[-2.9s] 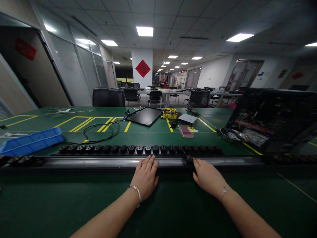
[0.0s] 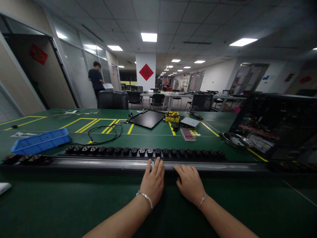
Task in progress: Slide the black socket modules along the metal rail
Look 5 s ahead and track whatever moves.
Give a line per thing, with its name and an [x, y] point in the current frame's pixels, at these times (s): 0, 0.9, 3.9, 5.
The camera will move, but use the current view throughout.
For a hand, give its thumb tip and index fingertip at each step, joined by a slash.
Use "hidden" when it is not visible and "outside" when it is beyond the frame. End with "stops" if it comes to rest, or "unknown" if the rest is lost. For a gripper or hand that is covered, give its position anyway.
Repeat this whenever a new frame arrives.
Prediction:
black socket module: [155, 163] [139, 162] [55, 160] [55, 160]
left hand: [165, 178]/[165, 166] [148, 180]/[145, 165] [102, 158]/[100, 145] [163, 185]/[163, 167]

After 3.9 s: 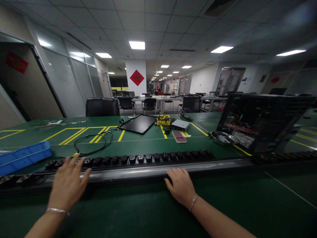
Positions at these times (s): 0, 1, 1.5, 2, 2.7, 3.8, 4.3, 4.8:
black socket module: hidden hidden [257, 161] [255, 161] [252, 161] [207, 163] [194, 164] [174, 167]
left hand: [87, 170]/[84, 157] [154, 192]/[154, 172] stops

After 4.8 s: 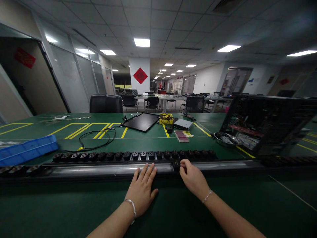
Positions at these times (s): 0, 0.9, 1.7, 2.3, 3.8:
black socket module: [176, 165] [159, 166] [154, 165] [133, 166] [107, 167]
left hand: [155, 188]/[157, 169] [160, 187]/[163, 170] [162, 182]/[162, 169] [141, 183]/[138, 170] [129, 176]/[116, 171]
right hand: [182, 167]/[180, 165] [172, 180]/[166, 168] [175, 177]/[174, 172] stops

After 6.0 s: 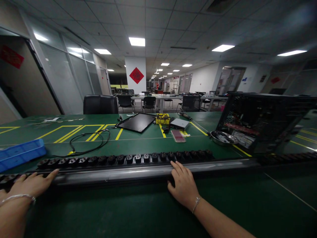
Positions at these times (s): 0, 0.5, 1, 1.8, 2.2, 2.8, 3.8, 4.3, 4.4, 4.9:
right hand: [171, 180]/[171, 175] [171, 181]/[170, 175] [172, 181]/[170, 174] [172, 176]/[170, 167] [246, 160]/[262, 162] [251, 159]/[269, 160] [254, 159]/[264, 161] unknown

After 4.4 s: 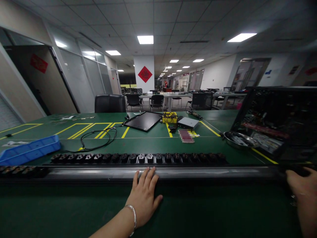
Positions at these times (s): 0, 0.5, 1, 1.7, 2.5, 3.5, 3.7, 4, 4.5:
black socket module: [284, 172] [278, 172] [250, 171] [199, 169] [162, 172] [149, 171] [143, 171] [136, 172] [122, 172]

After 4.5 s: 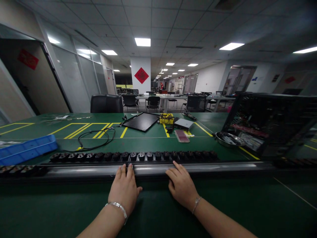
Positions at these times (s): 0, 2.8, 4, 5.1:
black socket module: [127, 167] [51, 169] stops
left hand: [139, 186]/[134, 170] [142, 178]/[142, 161] [159, 189]/[156, 174] [159, 190]/[156, 174]
right hand: [172, 180]/[165, 174] [172, 180]/[166, 175] [258, 161]/[283, 161] unknown

